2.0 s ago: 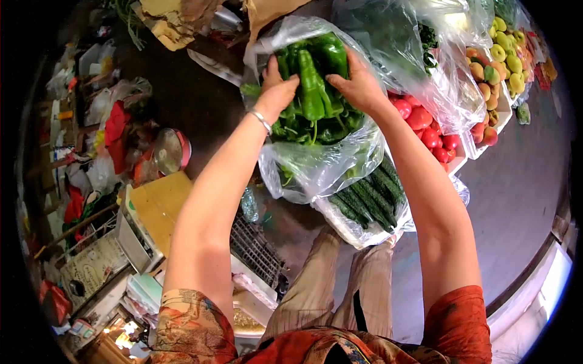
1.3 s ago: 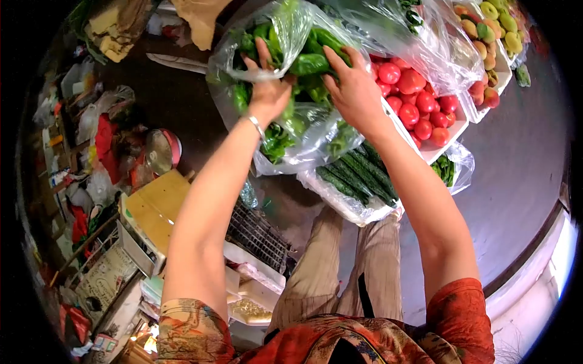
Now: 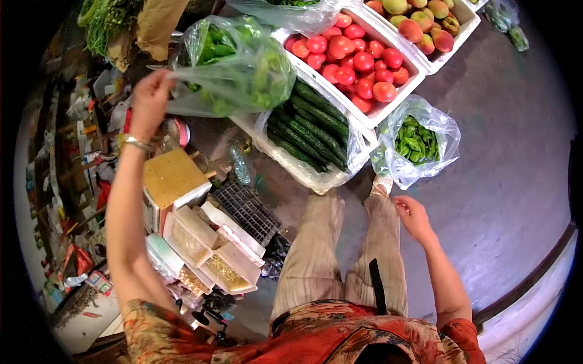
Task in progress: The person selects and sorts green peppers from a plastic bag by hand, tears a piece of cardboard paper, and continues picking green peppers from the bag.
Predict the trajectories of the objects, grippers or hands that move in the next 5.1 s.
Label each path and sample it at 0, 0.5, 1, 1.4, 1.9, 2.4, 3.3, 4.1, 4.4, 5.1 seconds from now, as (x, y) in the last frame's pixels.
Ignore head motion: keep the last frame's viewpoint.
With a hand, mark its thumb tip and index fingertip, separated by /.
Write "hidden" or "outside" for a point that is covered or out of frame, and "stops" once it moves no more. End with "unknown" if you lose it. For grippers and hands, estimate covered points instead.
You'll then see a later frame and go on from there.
clear plastic bag full of large green peppers: (232, 68) (236, 70) (237, 84) stops
bunch of long light green peppers: hidden hidden hidden hidden (414, 142) (416, 142) (403, 167) (410, 166) stops
left hand: (176, 80)/(179, 83) (179, 92)/(182, 92) (279, 167)/(271, 142) (383, 195)/(389, 182) (407, 186)/(401, 176) (413, 183)/(411, 173) (414, 178)/(409, 174) (417, 182)/(416, 174) stops
right hand: (399, 207)/(395, 199) (387, 195)/(386, 188) (383, 194)/(381, 187) (411, 165)/(410, 158) (407, 169)/(405, 165) (418, 151)/(421, 142) (401, 148)/(410, 152) (431, 147)/(431, 143) (436, 149)/(444, 138) (439, 144)/(443, 136)

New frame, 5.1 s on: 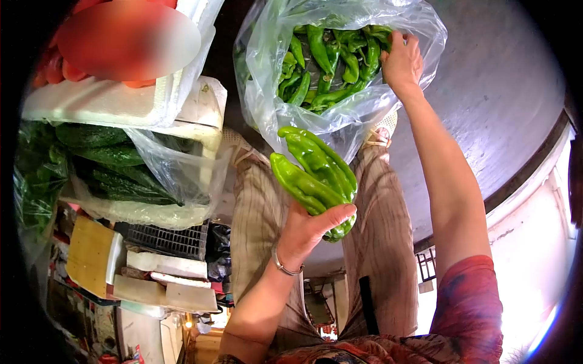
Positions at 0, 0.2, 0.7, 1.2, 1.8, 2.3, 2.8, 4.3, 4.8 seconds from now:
bunch of long light green peppers: (315, 178) (316, 178) (321, 178) (304, 173) (296, 168) (310, 190) (324, 190) outside hidden
green pepper with a red-orange tip: hidden hidden (376, 49) (363, 139) (308, 186) (318, 211) (329, 210) outside hidden
handful of long green peppers: hidden hidden hidden hidden hidden (355, 45) (349, 37) outside hidden
left hand: (350, 211)/(342, 176) (352, 208)/(343, 176) (358, 206)/(347, 180) (345, 192)/(334, 172) (329, 206)/(322, 172) (325, 244)/(341, 183) (337, 240)/(341, 179) outside/(237, 337) unknown
right hand: (386, 53)/(393, 36) (388, 49)/(395, 32) (377, 64)/(385, 38) (375, 166)/(379, 126) (349, 231)/(345, 189) (348, 56)/(376, 40) (347, 44)/(372, 33) outside unknown

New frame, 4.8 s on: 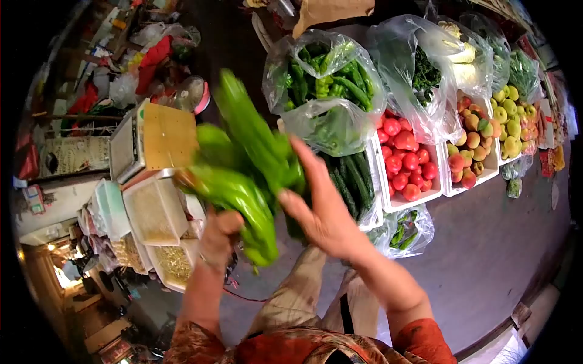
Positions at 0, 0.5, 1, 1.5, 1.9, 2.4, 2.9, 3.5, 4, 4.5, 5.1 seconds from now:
bunch of long light green peppers: (232, 191) (312, 132) (321, 90) (319, 60) (300, 76) stops
green pepper with a red-orange tip: (239, 196) (314, 124) (327, 74) (324, 55) (301, 67) stops
handful of long green peppers: (262, 141) (328, 98) (341, 86) (343, 64) (341, 73) (336, 73) (332, 75) (342, 83) stops
single long green pepper: hidden hidden (352, 133) (313, 132) (313, 132) (313, 132) (313, 132) (313, 132) (335, 165) (320, 98) (314, 123)
left hand: (239, 218)/(246, 185) (308, 118)/(319, 117) (327, 85)/(338, 91) (331, 70)/(317, 63) (291, 120)/(293, 89) (270, 119)/(279, 111) (264, 115)/(269, 112) (262, 116)/(266, 114) (271, 125)/(273, 125) (273, 136)/(277, 137) (270, 118)/(280, 116)
right hand: (285, 198)/(299, 140) (337, 122)/(345, 106) (343, 106)/(343, 104) (324, 96)/(356, 78) (325, 94)/(354, 76) (326, 90)/(348, 68) (318, 102)/(332, 79) (349, 183)/(360, 181) (351, 185)/(363, 179) (336, 110)/(353, 95) (345, 145)/(346, 136)

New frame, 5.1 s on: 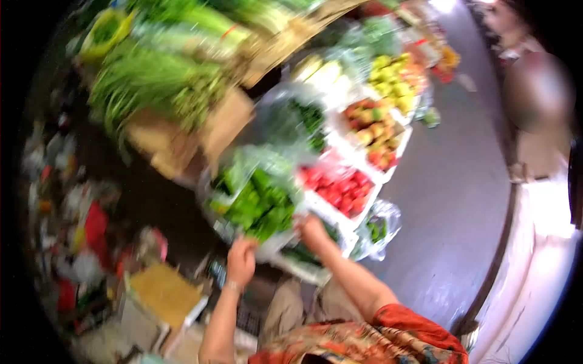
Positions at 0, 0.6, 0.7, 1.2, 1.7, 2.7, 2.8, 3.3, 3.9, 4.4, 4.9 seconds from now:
clear plastic bag full of large green peppers: (253, 200) (257, 205) (258, 204) (261, 201) (266, 194) (246, 189) (240, 179) (246, 177) (248, 183) (257, 189) (249, 188)
left hand: (248, 250)/(252, 244) (198, 214)/(202, 216) (204, 220)/(211, 218) (221, 212)/(230, 206) (223, 192)/(221, 185) (214, 178)/(213, 174) (212, 179)/(211, 175) (203, 187)/(203, 182) (269, 242)/(276, 225) (299, 251)/(306, 235) (283, 263)/(276, 247)
right hand: (297, 224)/(293, 216) (313, 185)/(312, 182) (309, 175)/(308, 172) (297, 155)/(295, 159) (298, 151)/(298, 151) (265, 143)/(267, 137) (263, 145)/(264, 138) (283, 146)/(281, 148) (289, 188)/(293, 185) (278, 178)/(274, 175) (253, 132)/(246, 115)

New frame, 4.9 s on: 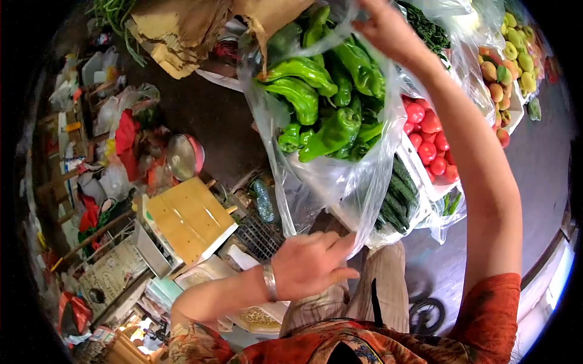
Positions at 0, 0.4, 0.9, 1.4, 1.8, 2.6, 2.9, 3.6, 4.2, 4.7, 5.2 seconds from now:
torn piece of brown cardboard paper: (271, 15) (271, 15) (310, 10) (298, 1) (296, 2) (260, 278) (359, 247) (397, 262) (363, 271) (336, 293) (326, 273)
left hand: (352, 271)/(350, 235) (238, 118)/(235, 74) (229, 13)/outside (231, 6)/outside (229, 8)/outside (214, 42)/(236, 13) (287, 266)/(286, 247) (359, 313)/(348, 299) (327, 319)/(325, 312) (321, 318)/(323, 316) (320, 320)/(314, 315)
right hand: (352, 19)/outside outside outside outside outside (300, 317)/(291, 312) (395, 285)/(394, 280) (401, 296)/(397, 290) (356, 300)/(353, 295) (345, 294)/(345, 289) (369, 293)/(367, 288)

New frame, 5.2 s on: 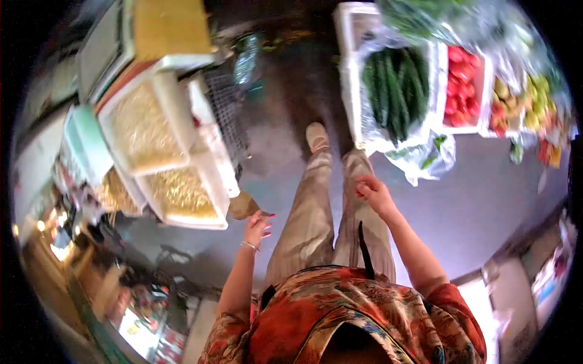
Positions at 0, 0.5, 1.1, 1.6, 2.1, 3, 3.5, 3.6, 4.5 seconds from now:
clear plastic bag with fewer, smaller green peppers: (424, 157) (424, 157) (424, 157) (424, 157) (424, 157) (428, 155) (446, 179) (447, 183) (435, 167)
left hand: (265, 219)/(257, 211) (303, 220)/(299, 213) (353, 236)/(350, 234) (358, 262)/(355, 260) (379, 262)/(377, 259) (415, 146)/(415, 138) (441, 175)/(442, 175) (443, 176)/(444, 177) (413, 171)/(417, 169)
right hand: (360, 186)/(356, 180) (370, 223)/(370, 214) (374, 220)/(374, 217) (387, 259)/(383, 258) (401, 242)/(396, 237) (442, 157)/(447, 154) (461, 178)/(458, 173) (462, 183)/(460, 177) (440, 162)/(442, 156)

